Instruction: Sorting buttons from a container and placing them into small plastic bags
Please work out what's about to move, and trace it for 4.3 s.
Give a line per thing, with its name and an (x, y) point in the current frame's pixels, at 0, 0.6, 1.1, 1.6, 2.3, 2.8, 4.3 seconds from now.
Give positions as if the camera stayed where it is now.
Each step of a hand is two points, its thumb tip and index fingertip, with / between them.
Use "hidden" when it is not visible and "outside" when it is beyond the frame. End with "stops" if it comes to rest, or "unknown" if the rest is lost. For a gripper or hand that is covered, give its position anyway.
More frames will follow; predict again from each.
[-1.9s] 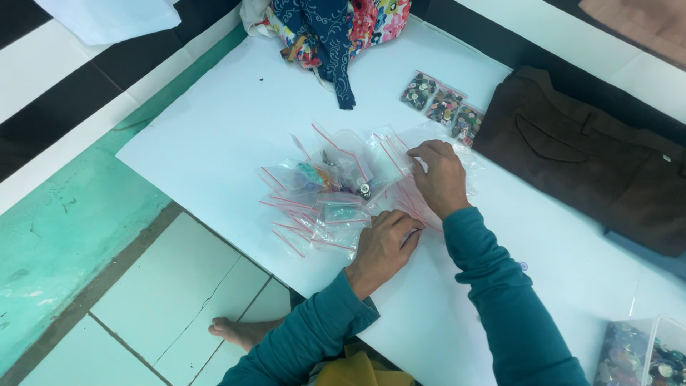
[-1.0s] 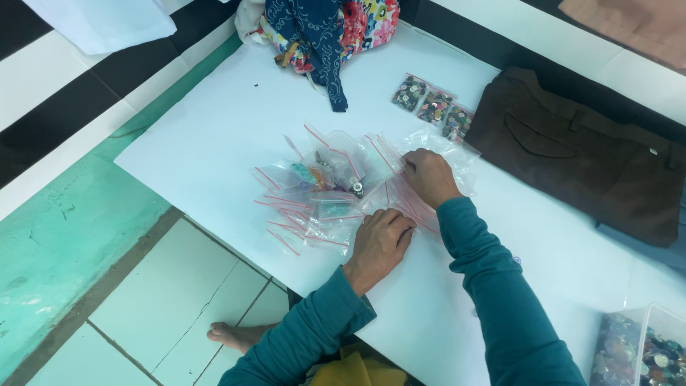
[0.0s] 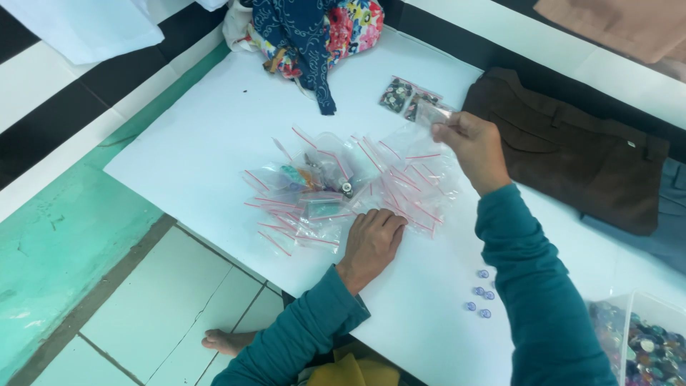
small clear zip bag with red stripe: (431, 116) (502, 266) (484, 243) (479, 243) (477, 249) (476, 250) (472, 241)
left hand: (402, 229)/(403, 222) (497, 268)/(506, 262) (479, 247)/(474, 244) (480, 244)/(470, 248) (486, 272)/(497, 229) (482, 264)/(494, 240) (483, 264)/(489, 221)
right hand: (436, 128)/(438, 124) (500, 244)/(488, 246) (519, 261)/(514, 255) (496, 261)/(492, 252) (479, 262)/(480, 260) (486, 258)/(485, 249) (490, 247)/(497, 241)

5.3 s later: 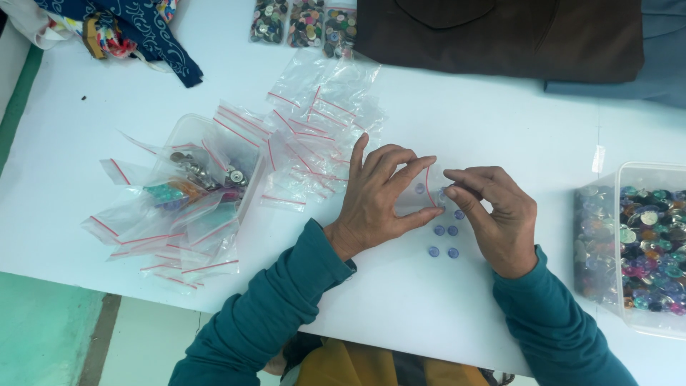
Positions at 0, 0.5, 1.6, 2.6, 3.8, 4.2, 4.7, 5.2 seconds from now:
purple button: (452, 231) (452, 231) (452, 231) (452, 231) (452, 231) (452, 231) (456, 215) (461, 198)
right hand: (453, 189)/(452, 173) (475, 175)/(472, 163) (451, 192)/(447, 178) (443, 218)/(443, 203) (459, 201)/(454, 181) (464, 228)/(462, 212) (434, 235)/(435, 233) (460, 211)/(457, 188)

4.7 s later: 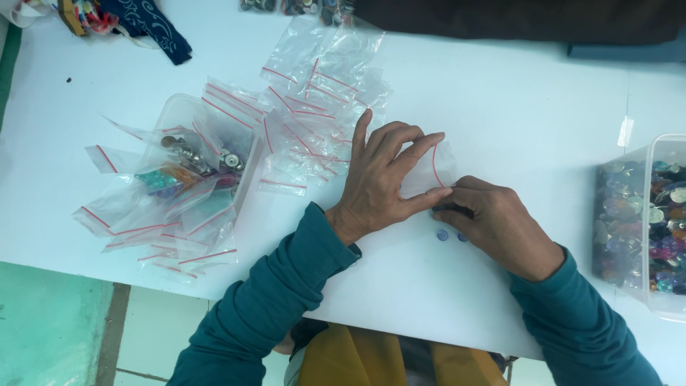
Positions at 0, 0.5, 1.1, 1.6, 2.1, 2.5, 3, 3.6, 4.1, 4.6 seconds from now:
small clear zip bag with red stripe: (428, 169) (432, 174) (429, 171) (421, 161) (437, 184) (437, 189) (437, 183) (446, 180) (483, 151) (478, 155)
purple button: (464, 193) (469, 174) hidden hidden hidden hidden hidden hidden hidden hidden
left hand: (451, 187)/(438, 136) (455, 193)/(446, 143) (454, 191)/(444, 140) (446, 186)/(434, 123) (461, 206)/(455, 153) (461, 212)/(458, 156) (446, 203)/(465, 147) (429, 162)/(443, 123) (444, 182)/(450, 162) (449, 183)/(450, 162)
right hand: (440, 214)/(441, 212) (468, 188)/(465, 163) (485, 182)/(480, 166) (416, 262)/(407, 256) (479, 213)/(478, 194) (476, 207)/(475, 182) (472, 182)/(462, 146) (443, 197)/(443, 166) (475, 158)/(473, 153) (459, 183)/(462, 154)

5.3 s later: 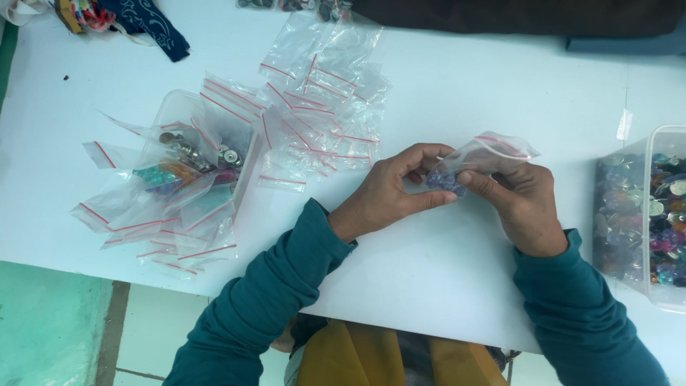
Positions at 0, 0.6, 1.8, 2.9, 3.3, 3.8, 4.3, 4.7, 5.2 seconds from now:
small clear zip bag with red stripe: (478, 162) (478, 164) (461, 169) (460, 171) (455, 161) (463, 171) (459, 165) (459, 171) (453, 173)
left hand: (450, 198)/(452, 155) (449, 185)/(448, 169) (435, 172)/(437, 162) (439, 184)/(432, 179) (441, 184)/(431, 184) (445, 191)/(439, 188) (442, 179)/(430, 179) (443, 182)/(441, 183) (434, 165)/(434, 159)
right hand: (458, 175)/(455, 165) (459, 172)/(457, 166) (468, 172)/(463, 162) (452, 189)/(448, 171) (466, 174)/(466, 168) (482, 167)/(491, 165) (452, 191)/(458, 188) (479, 167)/(483, 165) (477, 172)/(482, 170)

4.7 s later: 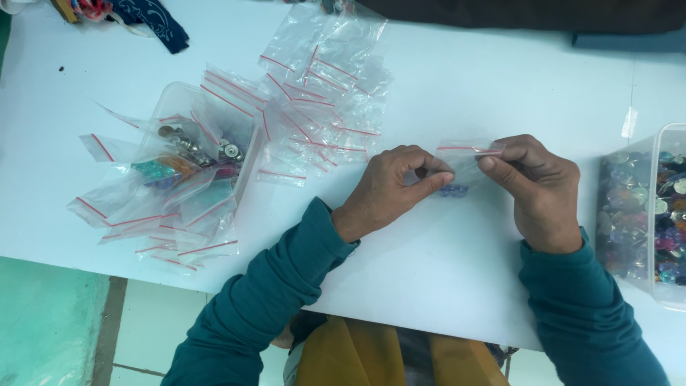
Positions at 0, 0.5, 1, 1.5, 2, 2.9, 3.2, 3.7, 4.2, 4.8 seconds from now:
small clear zip bag with red stripe: (464, 167) (459, 169) (464, 175) (465, 173) (459, 161) (455, 177) (457, 180) (465, 175) (458, 168) (460, 167)
left hand: (449, 178)/(446, 179) (440, 160)/(440, 154) (450, 175)/(449, 169) (444, 167)/(443, 161) (446, 169)/(441, 171) (445, 171)/(443, 170) (448, 175)/(443, 174) (446, 173)/(442, 170) (437, 159)/(433, 157) (438, 161)/(433, 162)
right hand: (484, 163)/(488, 161) (482, 168)/(487, 166) (466, 177)/(466, 164) (437, 192)/(439, 184) (462, 172)/(463, 169) (471, 177)/(471, 169) (473, 175)/(477, 176) (492, 163)/(495, 169) stops

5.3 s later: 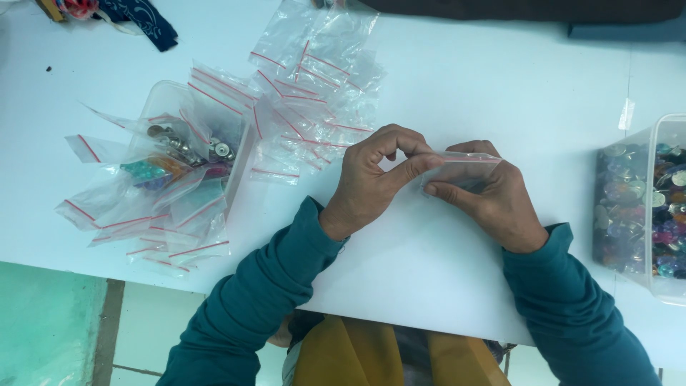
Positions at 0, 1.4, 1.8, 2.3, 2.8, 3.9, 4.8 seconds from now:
small clear zip bag with red stripe: (461, 172) (432, 144) (279, 102) (156, 91) (176, 143) hidden hidden
left hand: (434, 161)/(431, 158) (233, 320)/(241, 290) (187, 143)/(178, 107) (173, 128)/(180, 143) (163, 164)/(155, 153) (648, 233)/(639, 247) (650, 223)/(662, 200)
right hand: (429, 190)/(433, 181) (423, 160)/(426, 153) (277, 129)/(276, 110) (161, 107)/(168, 111) (186, 136)/(192, 127) outside outside

